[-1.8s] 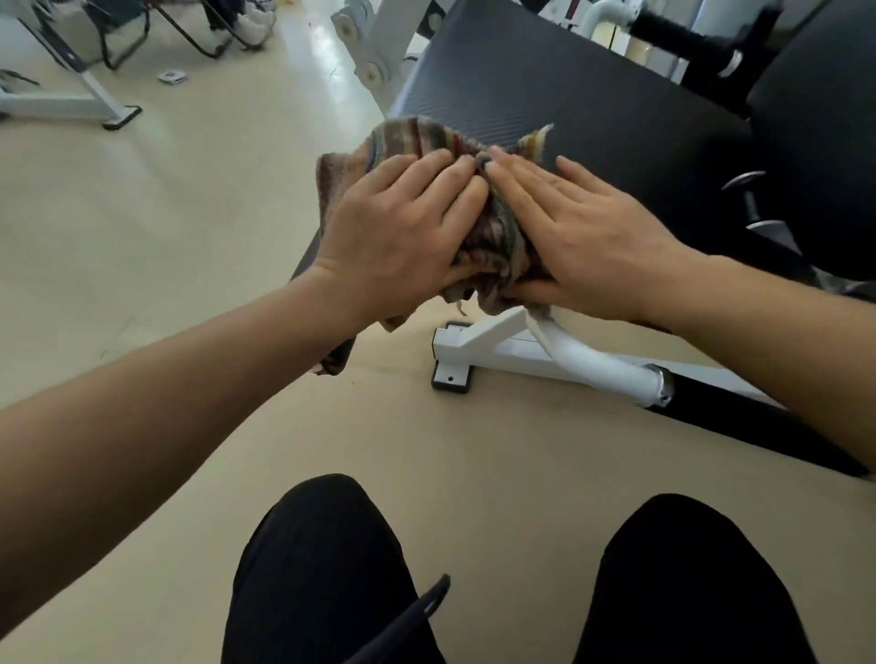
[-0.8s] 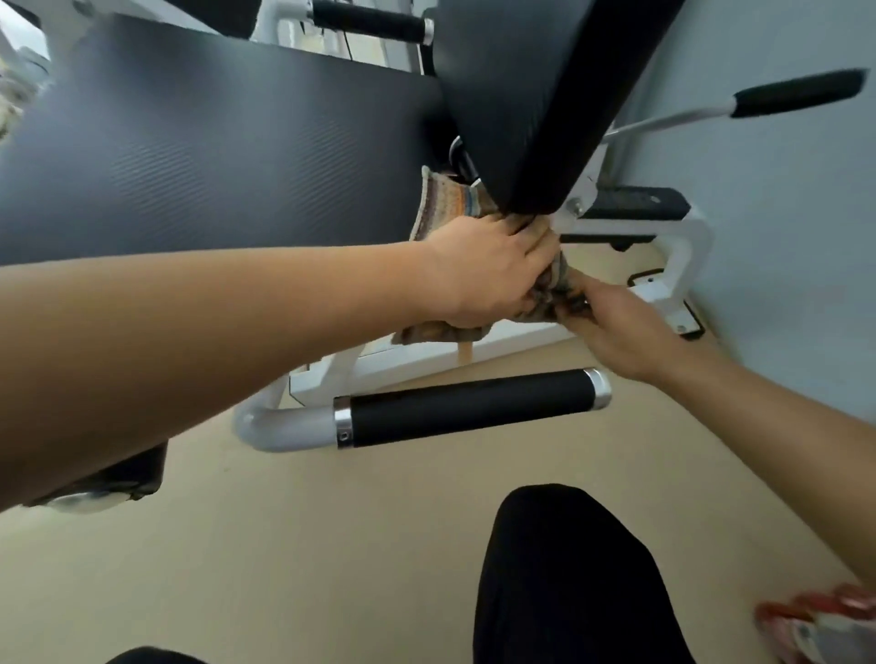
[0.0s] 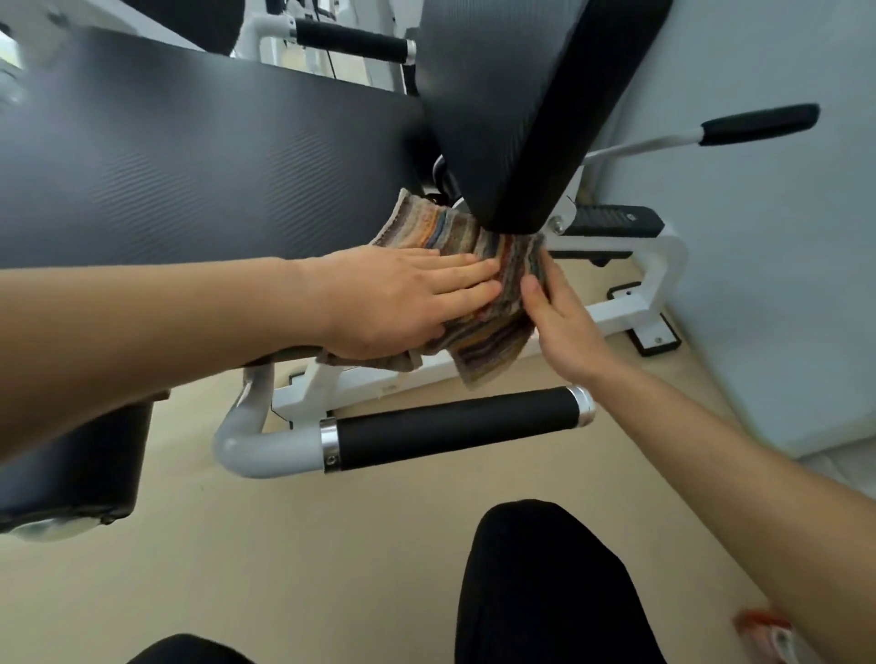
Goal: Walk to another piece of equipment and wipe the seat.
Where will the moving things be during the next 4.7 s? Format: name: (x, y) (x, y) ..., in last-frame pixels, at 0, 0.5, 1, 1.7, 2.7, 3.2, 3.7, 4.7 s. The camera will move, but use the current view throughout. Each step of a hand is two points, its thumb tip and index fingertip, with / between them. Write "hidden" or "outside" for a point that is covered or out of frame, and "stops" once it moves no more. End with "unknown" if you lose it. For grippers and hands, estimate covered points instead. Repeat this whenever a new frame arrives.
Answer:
striped towel: (458, 274) (349, 274) outside outside (68, 101) outside (38, 126) outside
left hand: (439, 328)/(501, 273) (303, 331)/(368, 265) outside outside (17, 98)/(70, 116) outside outside/(32, 124) outside
right hand: (519, 276)/(521, 242) (423, 331)/(410, 268) outside outside (49, 96)/(80, 100) outside (57, 144)/(83, 139) outside

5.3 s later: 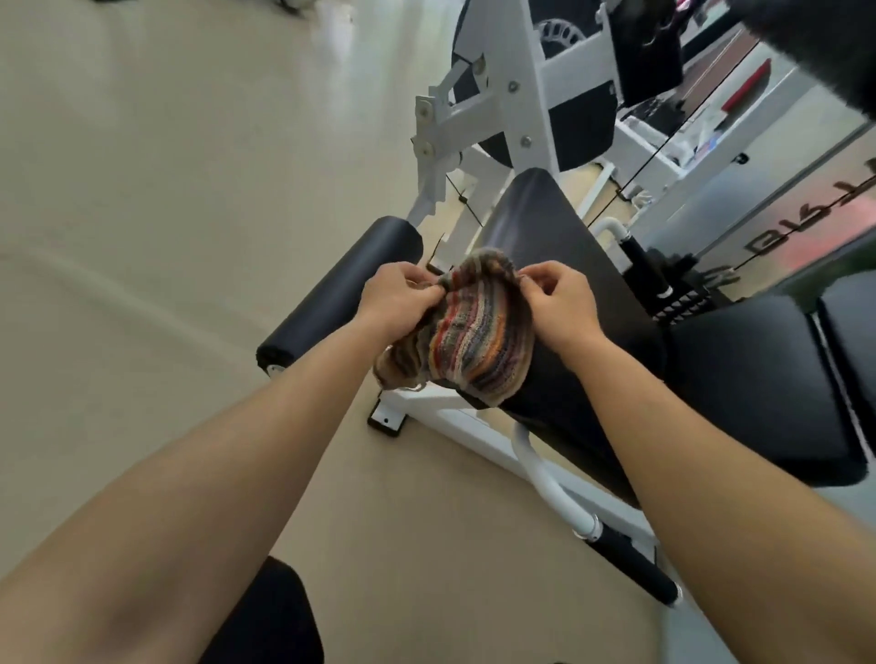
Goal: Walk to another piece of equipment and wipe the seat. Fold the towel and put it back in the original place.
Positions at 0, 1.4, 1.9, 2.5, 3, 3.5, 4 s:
striped towel: (468, 331) hidden hidden hidden outside outside outside

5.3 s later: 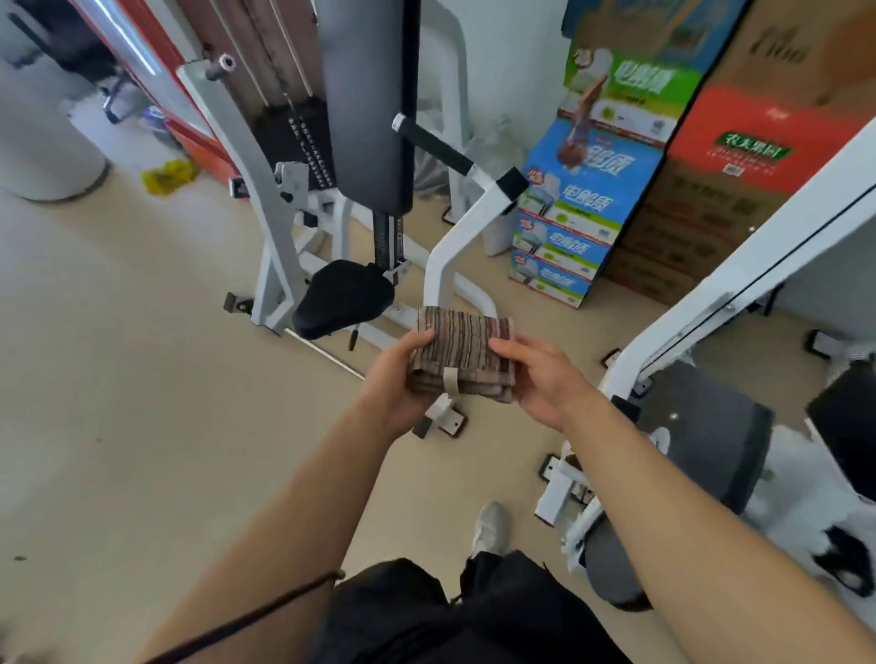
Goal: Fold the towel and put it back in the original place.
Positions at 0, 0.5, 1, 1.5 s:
striped towel: (463, 353) (551, 213) (619, 147) (629, 148)
left hand: (437, 338)/(452, 336) (529, 206)/(534, 181) (600, 137)/(604, 130) (612, 135)/(605, 131)
right hand: (489, 346)/(476, 339) (578, 215)/(575, 201) (639, 146)/(636, 139) (650, 146)/(660, 157)

